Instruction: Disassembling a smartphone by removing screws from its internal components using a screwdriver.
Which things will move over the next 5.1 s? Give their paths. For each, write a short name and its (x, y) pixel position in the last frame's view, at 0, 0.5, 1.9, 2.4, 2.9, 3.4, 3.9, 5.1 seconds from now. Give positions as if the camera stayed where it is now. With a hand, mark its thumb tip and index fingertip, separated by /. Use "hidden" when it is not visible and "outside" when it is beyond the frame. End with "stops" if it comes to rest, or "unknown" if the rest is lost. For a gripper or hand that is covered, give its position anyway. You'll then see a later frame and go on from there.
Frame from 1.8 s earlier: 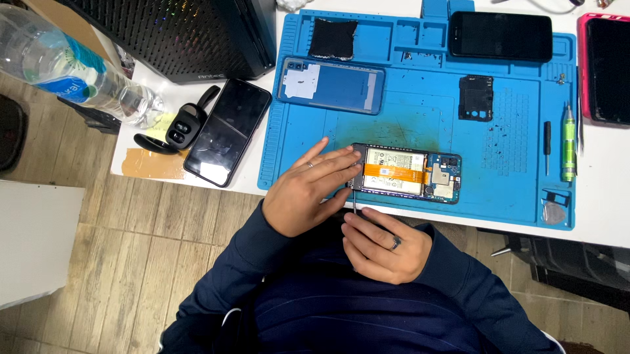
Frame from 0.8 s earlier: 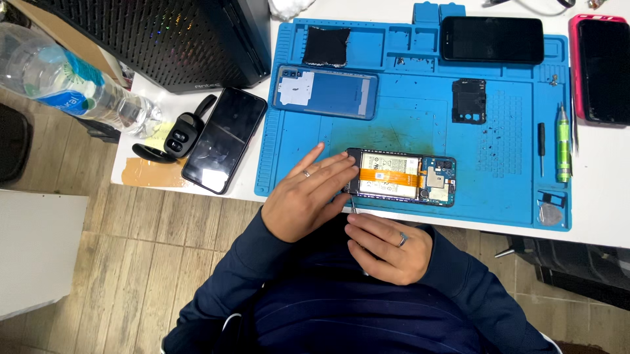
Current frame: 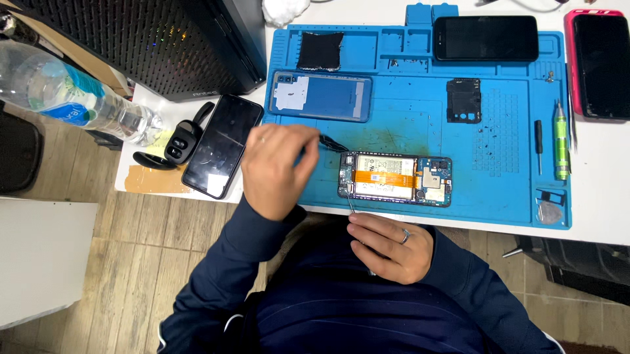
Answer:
gray metal precision screwdriver: (360, 236) (379, 236) (348, 164) (362, 168) (399, 172) (437, 175) (437, 179) (446, 179)
narrow black speaker module: (331, 144) (314, 140) (314, 152) (312, 153) (317, 149) (338, 174) (342, 182) (367, 134)
left hand: (313, 134)/(319, 133) (304, 114)/(308, 113) (310, 126)/(313, 127) (305, 126)/(308, 123) (306, 128)/(309, 121) (316, 154)/(319, 158) (314, 163)/(314, 169) (347, 141)/(349, 127)
right hand: (362, 250)/(351, 248) (377, 240)/(368, 240) (340, 166)/(348, 155) (363, 173)/(374, 164) (402, 179)/(414, 169) (440, 183)/(454, 176) (439, 187)/(454, 178) (446, 187)/(463, 184)

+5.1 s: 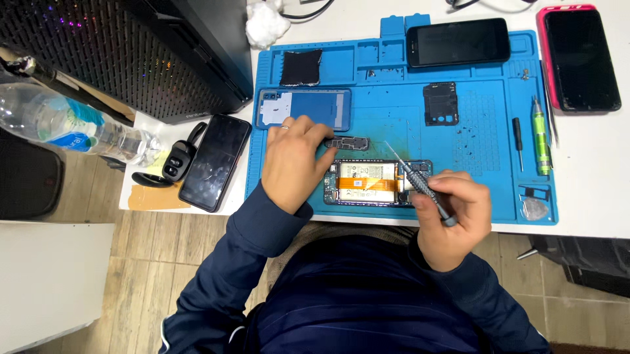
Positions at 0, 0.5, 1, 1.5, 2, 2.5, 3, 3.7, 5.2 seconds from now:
gray metal precision screwdriver: (419, 183) (433, 173) (487, 182) (479, 178) (471, 151) (480, 156) (490, 159) (516, 168) (514, 174)
black motherboard cover plate: (441, 104) (441, 104) (441, 104) (441, 104) (441, 104) (441, 104) (441, 104) (440, 105) (410, 177)
left hand: (330, 151)/(329, 138) (312, 184)/(315, 162) (329, 209)/(317, 150) (330, 208)/(316, 145) (322, 209)/(317, 151) (255, 174)/(220, 136) (274, 168)/(267, 141) (430, 107)/(420, 88) (422, 220)/(436, 199)
right hand: (419, 191)/(437, 187) (428, 173)/(447, 171) (482, 184)/(561, 158) (480, 177)/(538, 160) (468, 151)/(521, 128) (476, 155)/(533, 134) (489, 161)/(548, 138) (511, 172)/(583, 150) (515, 176)/(583, 158)

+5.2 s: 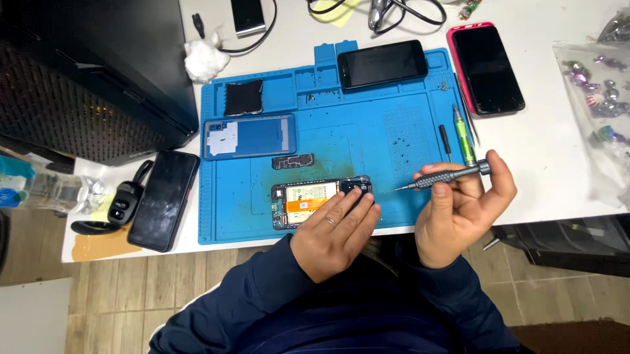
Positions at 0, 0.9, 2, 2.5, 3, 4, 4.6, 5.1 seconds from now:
gray metal precision screwdriver: (441, 178) (434, 181) (401, 181) (395, 193) (392, 193) (392, 197) (386, 207) (377, 207)
black motherboard cover plate: (354, 191) (353, 191) (362, 205) stops
left hand: (370, 230)/(380, 209) (368, 223)/(370, 209) (358, 220)/(369, 183) stops
right hand: (441, 179)/(492, 158) (438, 181)/(488, 162) (400, 182)/(425, 153) (394, 197)/(413, 171) (392, 198)/(409, 171) (393, 201)/(409, 176) (377, 215)/(399, 194) (385, 214)/(386, 196)

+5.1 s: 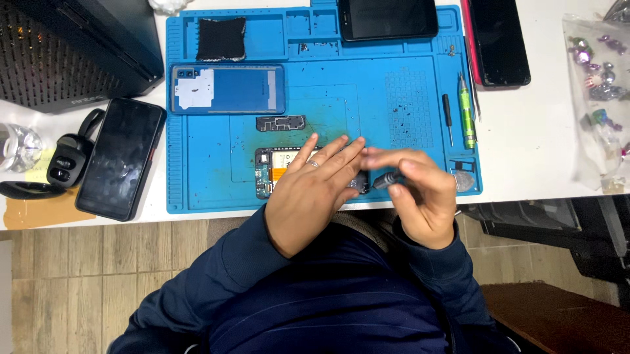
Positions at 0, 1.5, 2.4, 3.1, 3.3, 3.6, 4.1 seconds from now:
gray metal precision screwdriver: (391, 179) (397, 179) (391, 181) (430, 161) (430, 156) (415, 145) (402, 54)
left hand: (355, 194)/(370, 156) (356, 194)/(368, 154) (358, 195)/(368, 156) (322, 198)/(335, 144) (323, 200)/(330, 146) (323, 198)/(323, 144) (323, 192)/(327, 142)
right hand: (397, 187)/(406, 168) (380, 188)/(421, 163) (382, 190)/(412, 165) (411, 169)/(472, 136) (415, 163)/(476, 132) (399, 151)/(452, 121) (388, 70)/(429, 13)

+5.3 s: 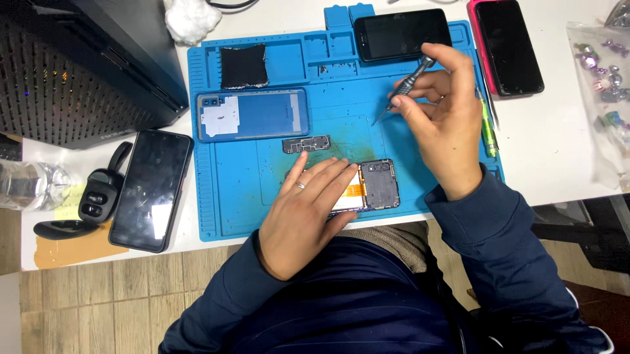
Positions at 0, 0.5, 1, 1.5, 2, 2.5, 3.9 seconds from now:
gray metal precision screwdriver: (405, 88) (438, 119) (435, 130) (431, 130) (428, 131) (424, 132) (419, 135)
right hand: (396, 98)/(426, 51) (423, 132)/(466, 89) (424, 139)/(466, 99) (420, 140)/(459, 100) (417, 141)/(453, 100) (419, 142)/(443, 108) (417, 143)/(433, 113)

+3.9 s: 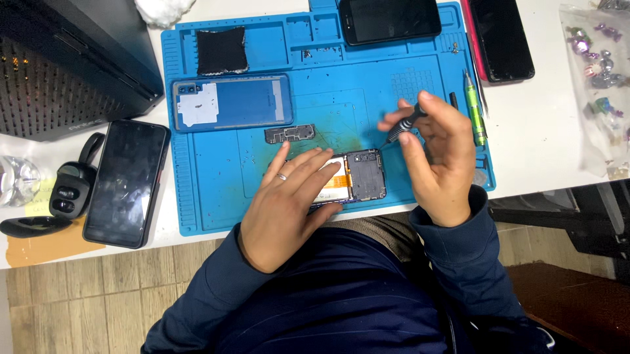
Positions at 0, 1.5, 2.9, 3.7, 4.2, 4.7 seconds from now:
gray metal precision screwdriver: (406, 124) (382, 76) (387, 115) stops
right hand: (404, 133)/(420, 101) (375, 86)/(395, 34) (375, 124)/(414, 80) stops

